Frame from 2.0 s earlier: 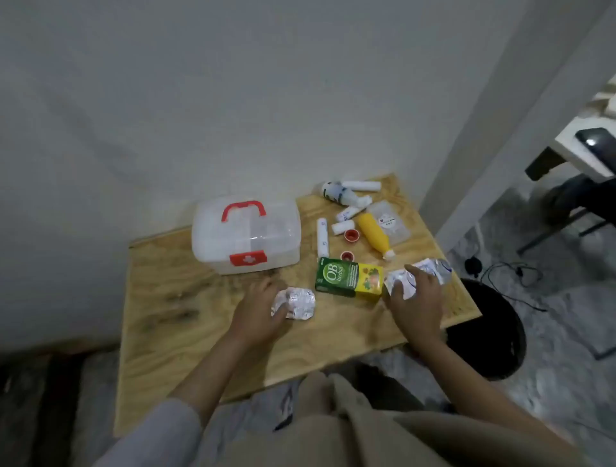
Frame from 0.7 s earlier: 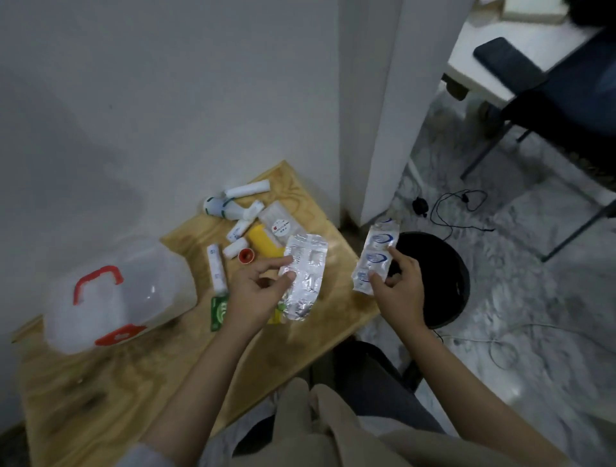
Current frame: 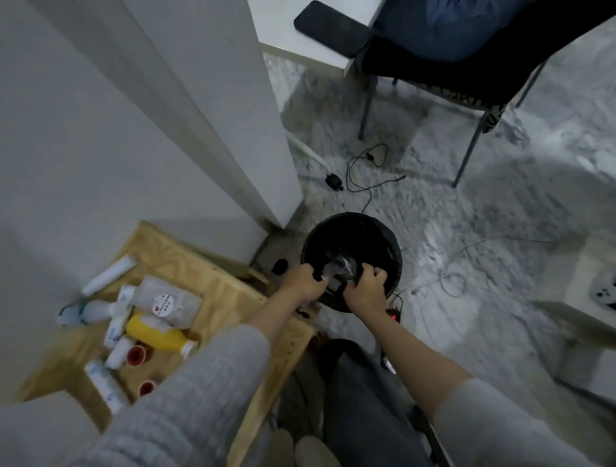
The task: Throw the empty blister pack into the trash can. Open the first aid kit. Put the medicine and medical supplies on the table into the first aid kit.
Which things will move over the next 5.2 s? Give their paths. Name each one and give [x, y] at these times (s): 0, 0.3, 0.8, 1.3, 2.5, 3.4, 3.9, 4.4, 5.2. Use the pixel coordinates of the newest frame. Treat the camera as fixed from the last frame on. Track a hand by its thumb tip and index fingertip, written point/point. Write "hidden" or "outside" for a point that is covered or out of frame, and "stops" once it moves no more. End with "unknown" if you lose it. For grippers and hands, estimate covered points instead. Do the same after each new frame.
white and blue blister pack: [346, 270] [328, 278] hidden hidden hidden hidden hidden hidden hidden
first aid kit with clear lid and red handle: [43, 433] [43, 433] [43, 433] [43, 433] outside outside outside stops
green and yellow medicine box: [160, 422] [160, 422] [160, 422] [160, 422] [160, 422] [160, 422] [160, 422] [161, 428] outside
left hand: [327, 277]/[317, 278] [315, 282]/[311, 267] outside outside outside outside outside outside outside
right hand: [350, 282]/[362, 266] [328, 295]/[332, 279] outside/[93, 442] outside outside outside outside [181, 447]/[154, 429] outside

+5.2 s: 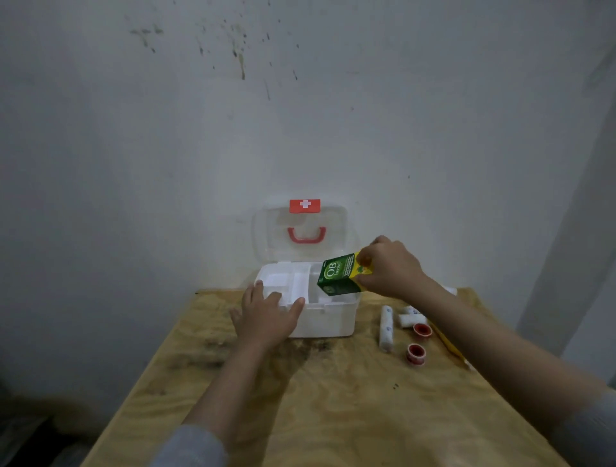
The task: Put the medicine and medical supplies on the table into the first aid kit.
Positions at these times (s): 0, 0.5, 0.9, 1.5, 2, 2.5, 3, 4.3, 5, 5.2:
green and yellow medicine box: [348, 272] [321, 290] [324, 299] [323, 292] stops
yellow bottle with white cap: [449, 342] [449, 342] [449, 342] [449, 342] [452, 334] [426, 294] [328, 288] [315, 293] stops
clear flat bottle with round label: [473, 329] [473, 329] [473, 329] [473, 329] [473, 329] [473, 329] [473, 329] [466, 325] [413, 288] [361, 272]
left hand: [301, 297]/[281, 292] [300, 297]/[278, 293] [309, 307]/[287, 299] [298, 298]/[277, 294] [298, 298]/[278, 292] [298, 298]/[276, 289] [290, 299]/[260, 278] stops
right hand: [356, 273]/[358, 260] [322, 295]/[326, 285] [324, 308]/[332, 301] [421, 298]/[425, 293] [463, 361]/[469, 350] [454, 317]/[458, 307] [335, 274]/[331, 264] [469, 352]/[474, 340] [426, 295]/[428, 285] [375, 273]/[374, 265]

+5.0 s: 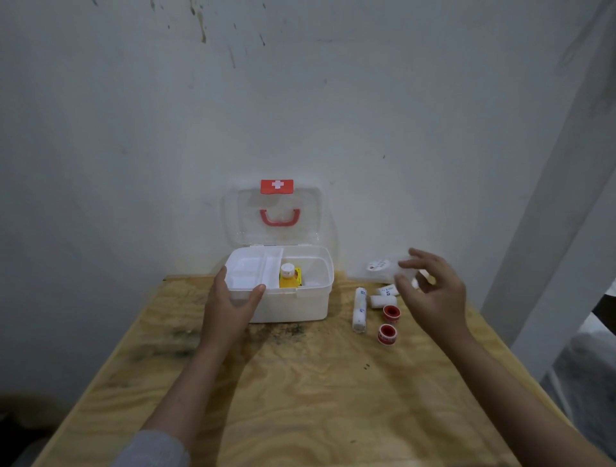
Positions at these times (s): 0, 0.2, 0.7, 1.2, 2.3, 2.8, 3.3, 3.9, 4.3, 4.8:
clear flat bottle with round label: [385, 270] [334, 255] [304, 274] [312, 282] [312, 282] hidden hidden hidden hidden hidden
white bottle with green label: [388, 272] [388, 272] [388, 272] hidden [372, 244] [318, 273] stops
long wrapped gauze roll: [407, 267] [407, 267] [407, 267] [407, 267] [407, 267] [407, 267] [407, 267] [407, 267] [399, 266] [390, 253]
long wrapped gauze roll: [390, 290] [390, 290] [390, 290] [390, 290] [390, 290] [390, 290] [391, 286] [392, 282] [393, 280] [387, 264]
right hand: [398, 276]/[400, 266] [348, 256]/[347, 247] [298, 283]/[298, 270] [328, 251]/[322, 243] [391, 253]/[395, 243] [322, 265]/[313, 256] [367, 269]/[360, 262] [404, 283]/[404, 278] [404, 289]/[406, 280] [398, 273]/[400, 263]

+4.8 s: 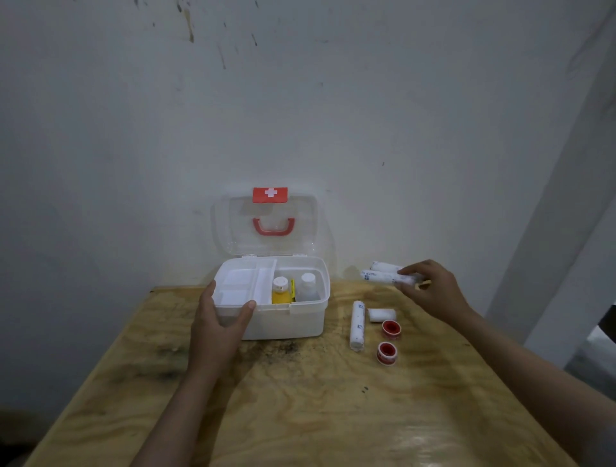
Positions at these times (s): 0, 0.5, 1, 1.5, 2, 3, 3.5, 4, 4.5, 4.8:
long wrapped gauze roll: [391, 269] [322, 254] [306, 264] [316, 267] stops
long wrapped gauze roll: [387, 277] [328, 259] [316, 267] [320, 271] stops
long wrapped gauze roll: [357, 324] [357, 324] [357, 324] [357, 324] [356, 325] [333, 248] [255, 283] stops
short white bandage roll: [382, 315] [382, 315] [382, 315] [382, 315] [382, 315] [382, 315] [382, 315] [382, 315] [378, 316] [376, 295]
right hand: [398, 287]/[401, 276] [331, 261]/[327, 250] [324, 268]/[309, 257] [354, 306]/[358, 295] [349, 315]/[354, 302] [335, 237]/[344, 226] [251, 270]/[259, 256] [301, 260]/[307, 254] [382, 318]/[384, 311] [379, 298]/[381, 292]

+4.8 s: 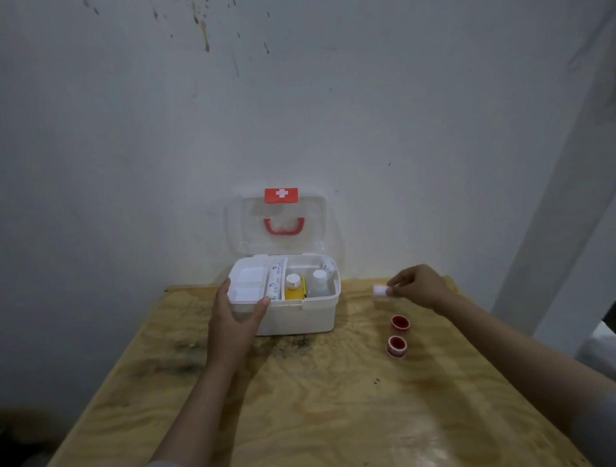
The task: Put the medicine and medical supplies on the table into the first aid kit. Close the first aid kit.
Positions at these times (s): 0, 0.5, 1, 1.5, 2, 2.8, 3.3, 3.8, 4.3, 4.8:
first aid kit with clear lid and red handle: [284, 266] [284, 266] [284, 266] [284, 266] [284, 266] [284, 266] [284, 266] [284, 266] [286, 265] [277, 284]
short white bandage roll: [384, 291] [254, 275] [243, 291] stops
red and white tape roll: [400, 324] [400, 324] [400, 324] [400, 324] [402, 330] [370, 279] [264, 254] [251, 268] stops
red and white tape roll: [397, 346] [397, 346] [397, 346] [397, 346] [396, 346] [362, 294] [248, 261] [239, 275] stops
left hand: [267, 299]/[231, 276] [268, 299]/[233, 277] [266, 299]/[230, 277] [264, 299]/[228, 278] [265, 300]/[230, 279] [265, 299]/[230, 279] [268, 299]/[231, 280] [267, 300]/[233, 278] [268, 298]/[234, 278] [275, 303]/[205, 273]
right hand: [387, 294]/[389, 288] [260, 275]/[263, 265] [252, 281]/[250, 276] [384, 323]/[380, 315] [409, 352]/[394, 336] [366, 305]/[364, 293] [245, 265]/[253, 260] [241, 274]/[241, 266] [289, 210]/[289, 188] [297, 283]/[296, 266]

